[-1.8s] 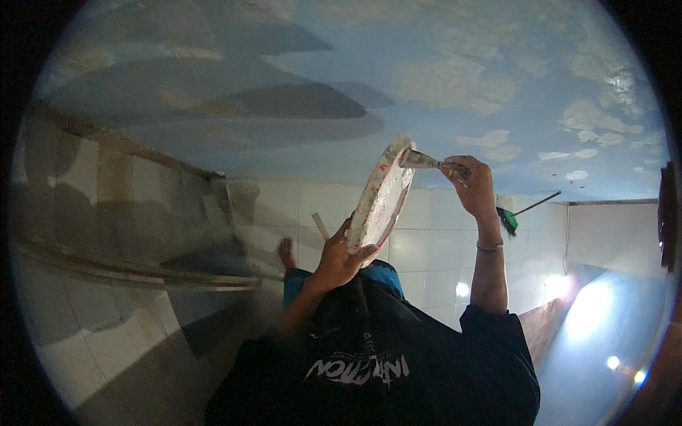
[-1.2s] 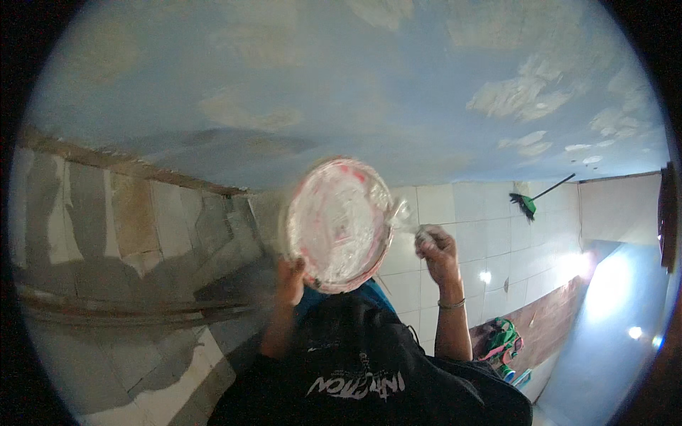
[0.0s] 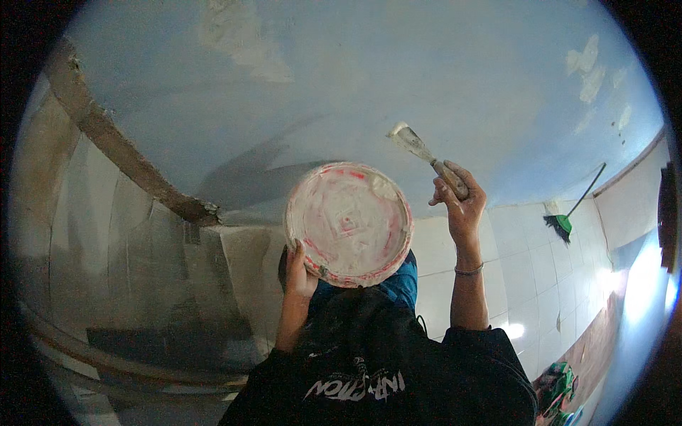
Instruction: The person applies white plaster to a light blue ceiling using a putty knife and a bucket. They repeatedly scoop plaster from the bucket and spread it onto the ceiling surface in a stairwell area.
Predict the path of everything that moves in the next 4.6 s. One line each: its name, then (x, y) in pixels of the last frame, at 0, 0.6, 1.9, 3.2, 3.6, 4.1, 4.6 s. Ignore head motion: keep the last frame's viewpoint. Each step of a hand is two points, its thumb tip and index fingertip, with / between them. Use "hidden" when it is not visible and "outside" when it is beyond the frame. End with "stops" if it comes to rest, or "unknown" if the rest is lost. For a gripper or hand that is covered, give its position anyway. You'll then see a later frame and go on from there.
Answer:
round plaster-covered red bucket lid: (348, 225) (334, 225) (316, 219) (293, 213) (286, 214) (277, 213) (267, 213)
metal putty knife: (430, 160) (420, 117) (397, 95) (373, 33) (378, 46) (355, 60) (354, 65)
left hand: (299, 242)/(306, 229) (286, 243)/(292, 231) (268, 242)/(275, 229) (241, 231)/(251, 215) (233, 228)/(246, 214) (223, 228)/(238, 216) (218, 228)/(232, 218)
right hand: (440, 180)/(442, 168) (436, 116)/(434, 116) (407, 98)/(412, 95) (378, 29)/(383, 32) (384, 37)/(394, 40) (358, 49)/(372, 50) (363, 50)/(375, 53)

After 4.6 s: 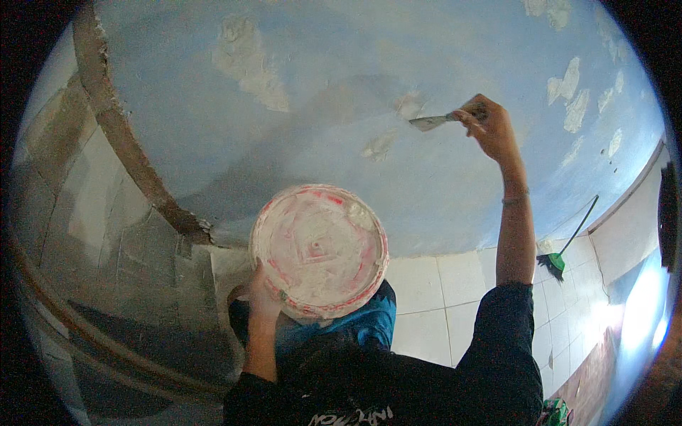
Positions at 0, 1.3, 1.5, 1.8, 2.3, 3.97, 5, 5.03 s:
metal putty knife: (448, 117) (461, 106) (488, 89) (454, 92) (455, 82) (464, 118) (433, 177) (432, 176)
left hand: (261, 261)/(274, 250) (259, 262)/(269, 248) (258, 261)/(268, 249) (258, 260)/(268, 247) (258, 264)/(267, 251) (258, 268)/(267, 257) (255, 274)/(264, 266) (255, 274)/(264, 265)
right hand: (462, 107)/(468, 111) (473, 99)/(481, 101) (497, 86)/(502, 90) (463, 86)/(472, 87) (461, 78)/(471, 81) (478, 116)/(481, 119) (447, 173)/(452, 174) (444, 173)/(448, 174)

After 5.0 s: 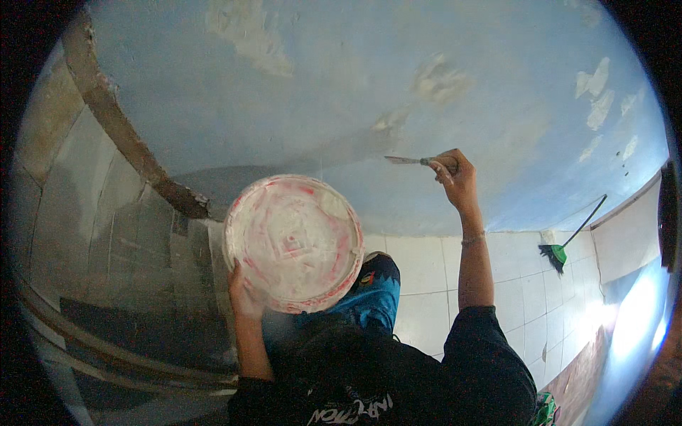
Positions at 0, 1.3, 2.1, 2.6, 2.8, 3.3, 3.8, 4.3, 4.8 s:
metal putty knife: (422, 161) (392, 122) (427, 114) (435, 113) (415, 124) (421, 112) (404, 132) (427, 112) (430, 83)
right hand: (435, 158)/(441, 159) (408, 122)/(417, 123) (443, 118)/(449, 122) (452, 114)/(458, 116) (438, 117)/(444, 117) (444, 108)/(449, 109) (415, 129)/(430, 127) (443, 109)/(451, 108) (442, 71)/(453, 72)

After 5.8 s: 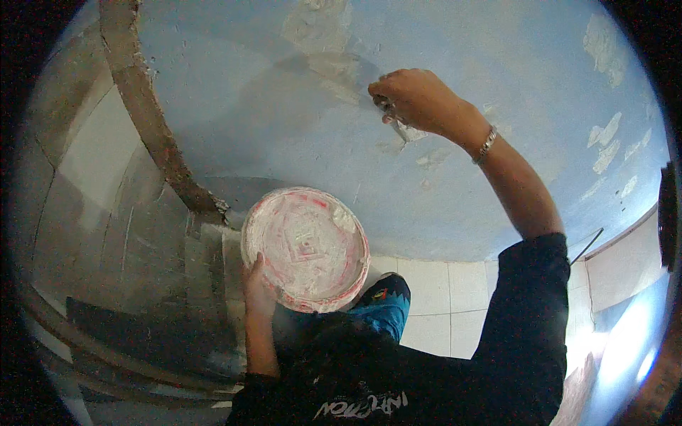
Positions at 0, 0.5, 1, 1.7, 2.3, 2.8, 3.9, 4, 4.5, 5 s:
round plaster-covered red bucket lid: (305, 249) (305, 250) (305, 250) (304, 250) (305, 250) (307, 250) (318, 238) (316, 236) (317, 233) (328, 240)
metal putty knife: (394, 119) (405, 122) (441, 109) (447, 146) (469, 117) (536, 123) (388, 256) (389, 247) (386, 227) (382, 220)
left hand: (258, 256)/(263, 248) (260, 261)/(260, 251) (258, 259)/(264, 249) (256, 257)/(264, 250) (258, 255)/(260, 246) (258, 257)/(266, 249) (282, 245)/(288, 235) (286, 248)/(289, 236) (295, 256)/(299, 242) (315, 289)/(312, 259)
right hand: (386, 113)/(385, 99) (400, 126)/(403, 108) (430, 119)/(446, 107) (458, 144)/(469, 141) (476, 130)/(485, 132) (544, 149)/(550, 152) (397, 260)/(399, 260) (399, 249)/(399, 252) (403, 223)/(400, 234) (395, 212)/(392, 223)

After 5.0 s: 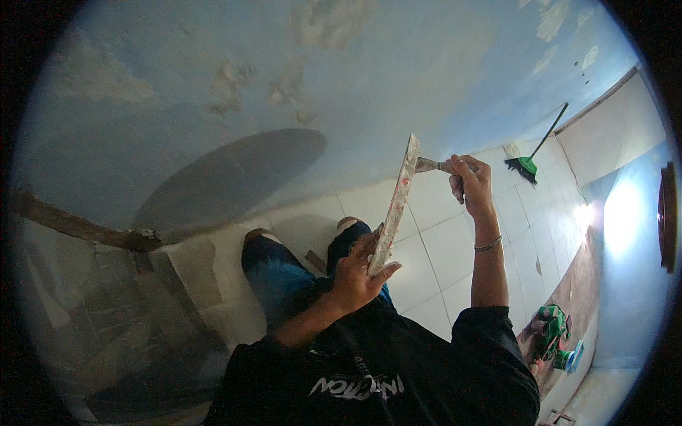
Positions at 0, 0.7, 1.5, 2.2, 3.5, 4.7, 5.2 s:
round plaster-covered red bucket lid: (395, 202) (355, 216) (289, 255) (283, 256) (279, 261) stops
metal putty knife: (440, 166) (436, 197) (395, 121) (453, 146) (440, 91) (460, 134) (416, 101)
left hand: (396, 262)/(383, 229) (327, 266)/(319, 249) (260, 295)/(256, 283) (250, 293)/(254, 281) (245, 297)/(247, 287) (243, 301)/(251, 291) (247, 303)/(245, 290)
right hand: (455, 156)/(449, 168) (456, 207)/(438, 198) (380, 125)/(391, 123) (462, 150)/(451, 154) (417, 99)/(433, 96) (456, 148)/(453, 134) (400, 113)/(413, 105)

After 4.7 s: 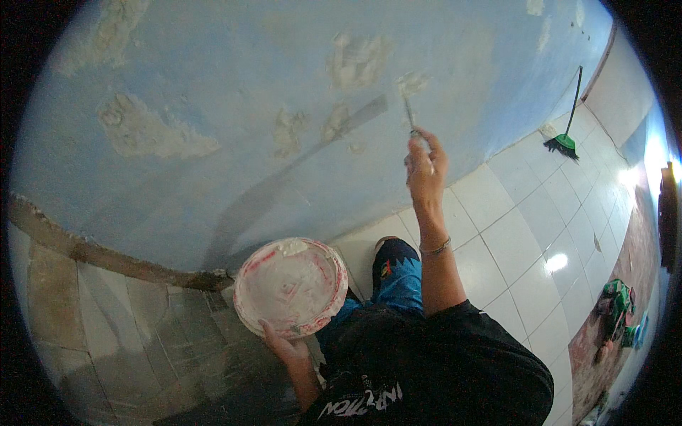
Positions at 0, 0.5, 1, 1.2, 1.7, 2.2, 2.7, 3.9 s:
round plaster-covered red bucket lid: (291, 288) (290, 290) (291, 290) (289, 290) (289, 291) (288, 291) (289, 290) (341, 256)
metal putty knife: (412, 128) (355, 114) (371, 136) (389, 129) (381, 132) (397, 73) (373, 86) (414, 210)
left hand: (260, 323)/(270, 316) (262, 324)/(266, 315) (261, 324)/(265, 316) (259, 323)/(264, 318) (258, 323)/(265, 316) (260, 323)/(265, 316) (261, 322)/(266, 318) (295, 297)/(298, 283)
right hand: (410, 143)/(409, 131) (341, 131)/(355, 119) (369, 152)/(370, 143) (370, 142)/(384, 131) (368, 147)/(374, 142) (381, 87)/(396, 77) (368, 105)/(381, 91) (433, 207)/(411, 210)

